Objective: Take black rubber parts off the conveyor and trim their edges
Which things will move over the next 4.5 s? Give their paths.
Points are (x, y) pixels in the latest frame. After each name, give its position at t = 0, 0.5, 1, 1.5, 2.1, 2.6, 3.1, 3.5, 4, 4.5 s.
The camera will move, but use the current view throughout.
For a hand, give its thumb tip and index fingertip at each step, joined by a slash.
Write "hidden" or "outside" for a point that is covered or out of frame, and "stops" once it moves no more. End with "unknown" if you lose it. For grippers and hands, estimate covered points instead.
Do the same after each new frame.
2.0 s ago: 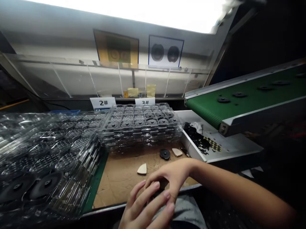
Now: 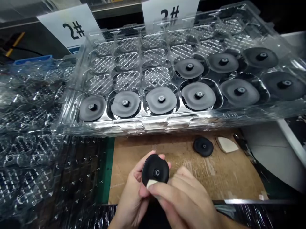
black oval rubber part: (156, 172) (176, 191) (180, 215) (160, 186) (155, 194) (152, 171) (152, 174) (154, 193) (157, 192) (157, 199)
cream wedge-shaped sponge: (152, 184) (177, 171) (166, 181) (163, 196) (178, 182) (175, 169) (177, 169) (149, 196) (158, 208) (165, 214)
left hand: (159, 175)/(157, 152) (169, 196)/(170, 165) (179, 221)/(178, 187) (177, 210)/(150, 165) (152, 217)/(148, 164) (138, 180)/(151, 155) (143, 178)/(151, 159) (155, 193)/(155, 165) (165, 210)/(157, 168) (161, 216)/(153, 170)
right hand: (161, 185)/(146, 179) (196, 193)/(178, 182) (194, 205)/(171, 204) (180, 199)/(168, 186) (185, 193)/(167, 187) (181, 169)/(173, 163) (177, 173)/(172, 164) (172, 211)/(154, 196) (164, 222)/(145, 216) (188, 222)/(171, 213)

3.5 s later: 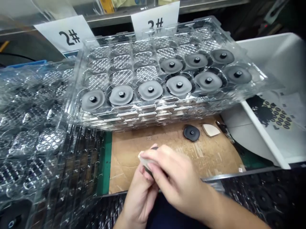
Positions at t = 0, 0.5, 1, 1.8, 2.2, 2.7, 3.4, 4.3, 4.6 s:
black oval rubber part: (150, 167) (152, 161) (152, 164) (144, 154) (149, 159) (145, 158) (154, 167) (139, 205) outside
cream wedge-shaped sponge: (145, 162) (153, 168) (158, 172) (167, 162) (149, 165) (148, 162) (178, 188) outside outside
left hand: (151, 165)/(150, 147) (158, 169)/(151, 147) (155, 172)/(148, 147) (140, 162)/(139, 144) (151, 164)/(145, 145) (150, 161)/(142, 143) (151, 172)/(147, 146) (144, 210)/(140, 176) outside/(142, 189)
right hand: (162, 165)/(148, 158) (156, 172)/(142, 170) (174, 172)/(162, 167) (167, 161)/(162, 159) (155, 168)/(142, 167) (167, 173)/(153, 167) (180, 188)/(168, 185) outside outside

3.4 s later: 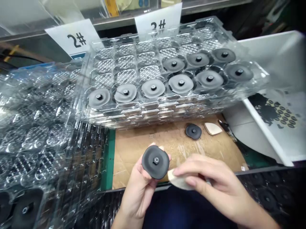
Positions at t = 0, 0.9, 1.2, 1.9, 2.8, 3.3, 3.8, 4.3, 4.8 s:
black oval rubber part: (156, 162) (142, 196) (146, 217) outside (164, 187) (163, 207) outside (152, 196) (150, 186)
cream wedge-shaped sponge: (178, 180) outside outside outside (156, 215) (165, 208) (171, 183) (175, 169) (135, 224)
left hand: (153, 165)/(150, 142) (146, 199)/(142, 170) outside/(145, 181) outside/(157, 205) (156, 200)/(157, 166) unknown
right hand: (181, 180)/(169, 176) (144, 228)/outside outside outside (172, 167)/(166, 163) (174, 220)/(150, 222) (166, 225)/(146, 220) (175, 174)/(167, 165) (156, 227)/(138, 215)

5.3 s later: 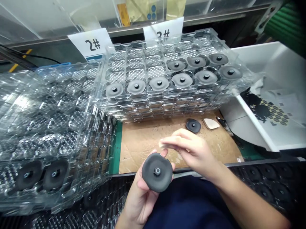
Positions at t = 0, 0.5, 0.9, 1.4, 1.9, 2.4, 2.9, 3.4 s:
black oval rubber part: (157, 172) (166, 172) (163, 177) (168, 164) (159, 152) (151, 164) (135, 160) (136, 155)
cream wedge-shaped sponge: (166, 146) (191, 148) (166, 183) (196, 153) (149, 158) (168, 146) (162, 148) (146, 143)
left hand: (144, 180)/(155, 152) (159, 182)/(165, 153) (172, 179)/(176, 163) (164, 173)/(162, 147) (159, 165)/(158, 148) (135, 173)/(144, 147) (123, 168)/(135, 143) (148, 170)/(112, 143)
right hand: (174, 148)/(162, 147) (190, 155)/(180, 147) (184, 182)/(165, 186) (195, 154)/(188, 146) (167, 174)/(152, 165) (171, 144)/(166, 141) (164, 150)/(159, 148) (150, 155)/(144, 149)

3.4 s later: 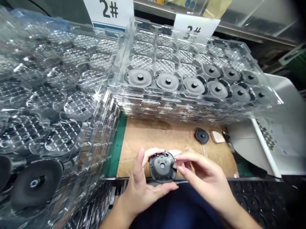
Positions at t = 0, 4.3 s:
black oval rubber part: (163, 167) (156, 151)
left hand: (167, 184)/(141, 150) (145, 152)/(150, 141)
right hand: (180, 170)/(175, 162) (180, 162)/(180, 148)

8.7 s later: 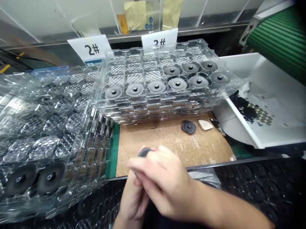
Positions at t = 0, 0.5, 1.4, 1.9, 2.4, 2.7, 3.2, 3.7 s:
black oval rubber part: (145, 153) (146, 162) (149, 151) (149, 156) (151, 158) (157, 162) (151, 148) (148, 133)
cream wedge-shaped sponge: (133, 167) (160, 160) (166, 150) (172, 143) (145, 167) (160, 171) (172, 140) (158, 123)
left hand: (144, 169)/(143, 150) (144, 173)/(139, 148) (141, 160)/(144, 141) (146, 166)/(147, 144) (157, 169)/(158, 151) (159, 170)/(163, 150) (146, 154)/(152, 138) (139, 136)/(148, 125)
right hand: (148, 174)/(135, 166) (164, 170)/(153, 166) (166, 153)/(165, 146) (171, 143)/(167, 138) (156, 169)/(145, 170) (173, 171)/(160, 173) (172, 138)/(168, 136) (164, 128)/(154, 117)

